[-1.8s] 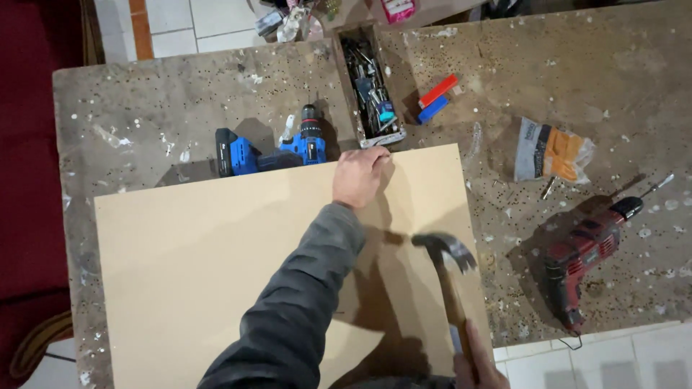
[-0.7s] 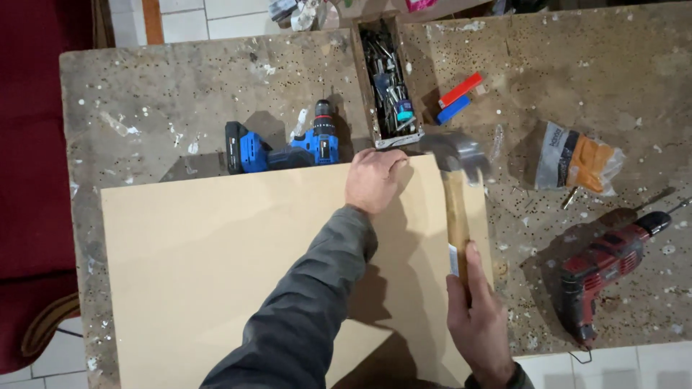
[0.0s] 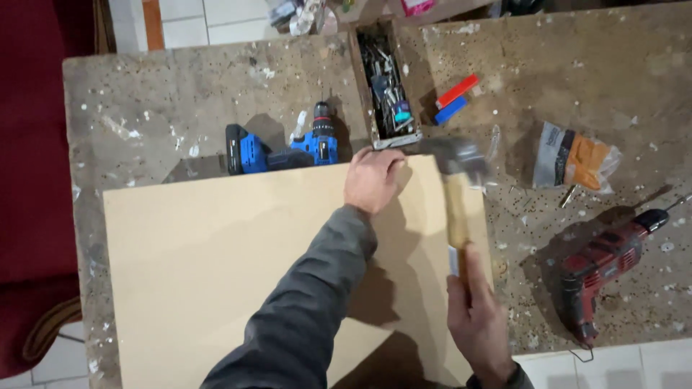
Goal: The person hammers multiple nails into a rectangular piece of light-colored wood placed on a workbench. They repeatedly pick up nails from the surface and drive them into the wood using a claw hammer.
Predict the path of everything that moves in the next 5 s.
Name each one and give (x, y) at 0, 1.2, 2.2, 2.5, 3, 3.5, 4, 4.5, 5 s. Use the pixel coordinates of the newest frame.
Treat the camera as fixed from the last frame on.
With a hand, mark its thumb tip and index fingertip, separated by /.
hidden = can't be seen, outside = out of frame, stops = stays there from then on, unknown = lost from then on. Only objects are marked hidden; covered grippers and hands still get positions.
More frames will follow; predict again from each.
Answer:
claw hammer with wooden handle: (457, 213) (439, 206) (446, 280) (441, 267) stops
orange and grey plastic bag of nails: (575, 159) (575, 159) (575, 159) (575, 159) (555, 147) (537, 142) (542, 143) (549, 156) (549, 156)
small bunch of nails: hidden hidden hidden hidden hidden hidden hidden (594, 160) (560, 244)
left hand: (404, 165)/(400, 155) (417, 178)/(384, 120) (294, 264)/(293, 243) (324, 324)/(315, 304) (324, 364)/(305, 353) (333, 368)/(316, 358) (334, 364)/(319, 354) (331, 359)/(319, 354) (417, 325)/(415, 313)
right hand: (450, 279)/(469, 246) (441, 264)/(451, 229) (445, 330)/(461, 286) (478, 314)/(481, 291) (586, 152)/(579, 147) (551, 149)/(553, 142) (558, 156)/(561, 149) (600, 164)/(594, 157) (574, 241)/(571, 236)

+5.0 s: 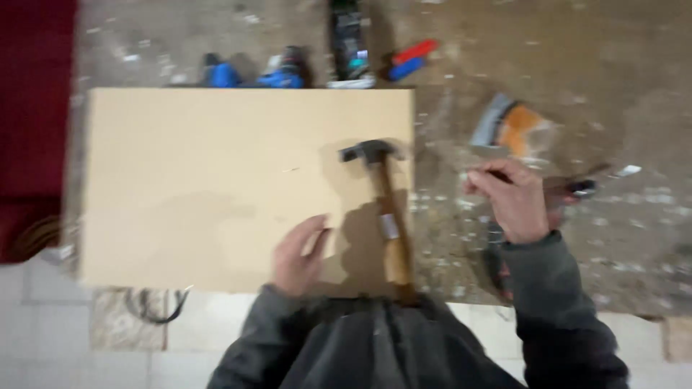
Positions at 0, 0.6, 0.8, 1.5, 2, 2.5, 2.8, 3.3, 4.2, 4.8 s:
claw hammer with wooden handle: (386, 207) (386, 207) (386, 207) (386, 207) (377, 213) (385, 221) (378, 227) (375, 236) (329, 201) (275, 157)
small bunch of nails: (467, 176) (213, 225) (199, 222) (187, 219) (187, 219) (187, 219) (187, 219) (187, 219) (187, 219) hidden
small nail: hidden hidden hidden hidden hidden (179, 212) (185, 196) (225, 104) (239, 108) (238, 108)
left hand: (324, 234)/(321, 220) (180, 255)/(177, 244) (164, 255)/(161, 244) (155, 236)/(148, 226) (196, 221)/(195, 214) (174, 215)/(178, 208) (173, 195)/(179, 188) (220, 112)/(223, 103) (235, 111)/(235, 109) (235, 108)/(235, 107)
right hand: (479, 173)/(477, 169) (215, 229)/(217, 225) (200, 224)/(202, 220) (273, 248)/(277, 239) (353, 252)/(354, 250) (362, 275)/(387, 267) (348, 271)/(348, 261) (343, 270)/(344, 267) (289, 207)/(300, 194) (236, 171)/(247, 137)

